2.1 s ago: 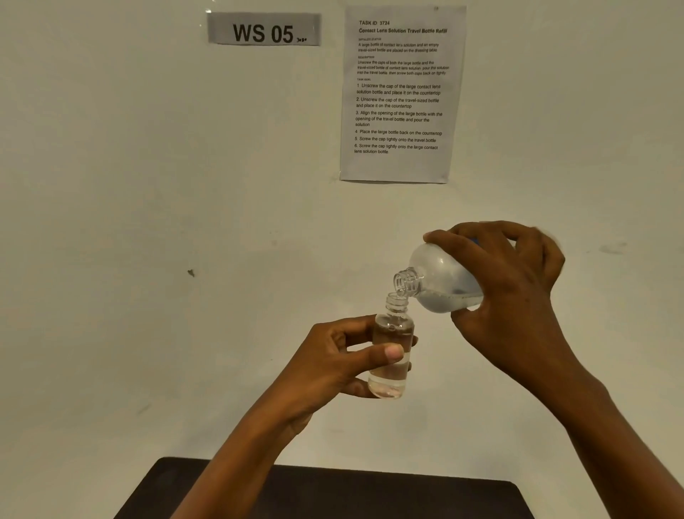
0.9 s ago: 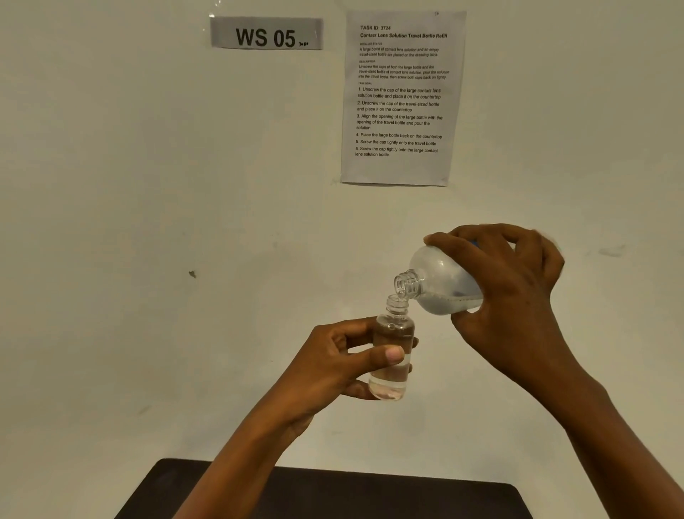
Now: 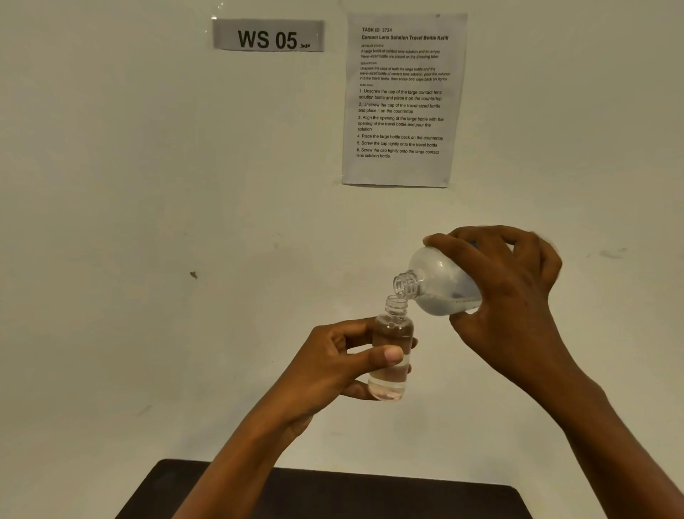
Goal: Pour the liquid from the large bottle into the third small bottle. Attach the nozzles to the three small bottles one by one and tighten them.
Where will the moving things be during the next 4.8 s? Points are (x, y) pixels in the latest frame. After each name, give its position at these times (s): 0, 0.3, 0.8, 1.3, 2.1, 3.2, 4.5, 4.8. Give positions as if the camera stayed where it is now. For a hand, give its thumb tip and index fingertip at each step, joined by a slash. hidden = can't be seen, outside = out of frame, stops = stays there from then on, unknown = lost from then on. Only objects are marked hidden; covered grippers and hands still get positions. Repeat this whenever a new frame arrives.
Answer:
large clear plastic bottle: (453, 280) (454, 280) (454, 281) (454, 281) (452, 281) (444, 316) outside outside
small clear pinkish bottle: (391, 351) (392, 350) (393, 352) (393, 352) (389, 352) (391, 375) outside outside
left hand: (398, 347)/(407, 319) (400, 347)/(409, 319) (400, 348)/(409, 318) (401, 347)/(410, 319) (398, 348)/(407, 319) (399, 375)/(404, 344) outside outside
right hand: (447, 310)/(431, 241) (448, 311)/(431, 242) (451, 311)/(431, 243) (450, 311)/(430, 242) (449, 311)/(428, 242) (435, 347)/(428, 278) outside outside

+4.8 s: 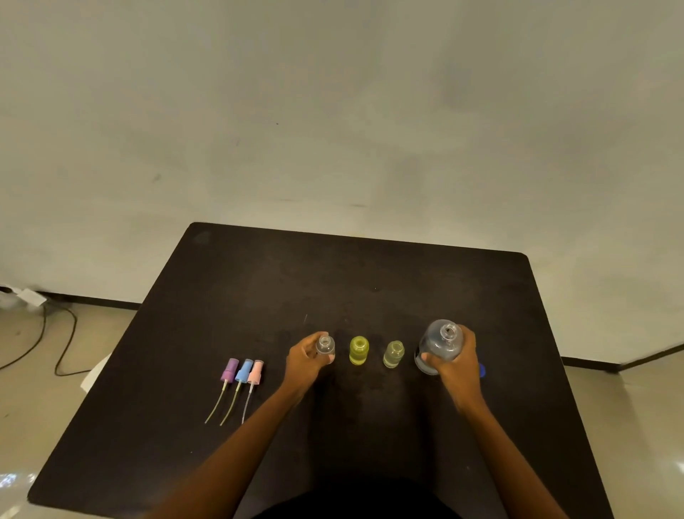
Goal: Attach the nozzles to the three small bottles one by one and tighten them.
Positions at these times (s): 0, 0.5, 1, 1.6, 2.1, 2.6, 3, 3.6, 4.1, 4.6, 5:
large clear plastic bottle: (439, 346) (444, 350) (441, 353) (442, 362) stops
small pale yellow bottle: (393, 354) (393, 354) (393, 354) (393, 354) (393, 354) (393, 354) (393, 354) (394, 354) (393, 334) (397, 319) (393, 325)
pink spray nozzle: (255, 373) (255, 373) (255, 373) (257, 371) (262, 374) (395, 372) (444, 310) (414, 326) (409, 317) (407, 275) (409, 271)
left hand: (331, 361)/(326, 337) (332, 360)/(328, 335) (262, 367)/(256, 351) (269, 375)/(256, 372) (267, 382)/(255, 381) (394, 382)/(387, 368) (390, 354)/(383, 319) (397, 358)/(389, 343) (399, 331)/(391, 316) (411, 314)/(405, 290) (413, 314)/(407, 282)
right hand: (421, 359)/(447, 327) (425, 361)/(457, 331) (430, 358)/(460, 325) (357, 403)/(348, 393) (358, 405)/(350, 396) (382, 376)/(380, 370) (434, 315)/(436, 306) (411, 331)/(406, 322) (404, 324)/(398, 318) (399, 289)/(384, 257) (398, 290)/(396, 264)

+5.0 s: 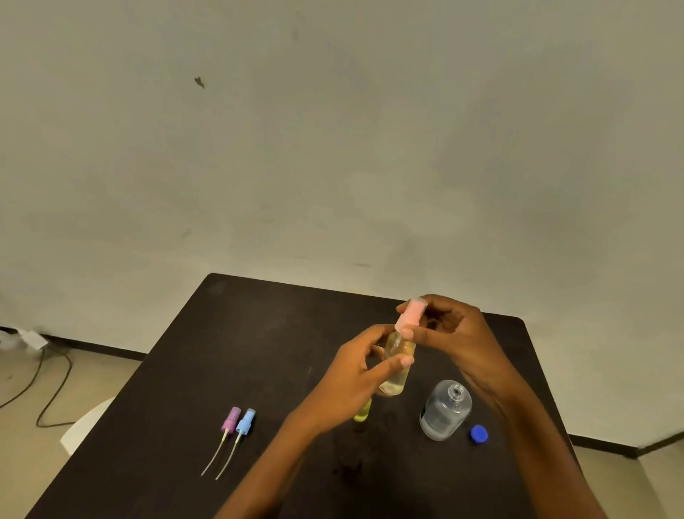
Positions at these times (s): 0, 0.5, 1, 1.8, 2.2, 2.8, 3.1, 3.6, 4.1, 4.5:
left hand: (414, 356)/(409, 329) (415, 355)/(410, 331) (417, 358)/(413, 332) (412, 357)/(411, 337) (418, 359)/(416, 340) stops
right hand: (401, 332)/(400, 310) (411, 330)/(409, 293) (411, 326)/(411, 288) (414, 337)/(414, 299) (419, 336)/(412, 296) (414, 343)/(414, 303) (412, 338)/(415, 297) (416, 336)/(411, 298) (417, 337)/(416, 300) (416, 336)/(415, 304)

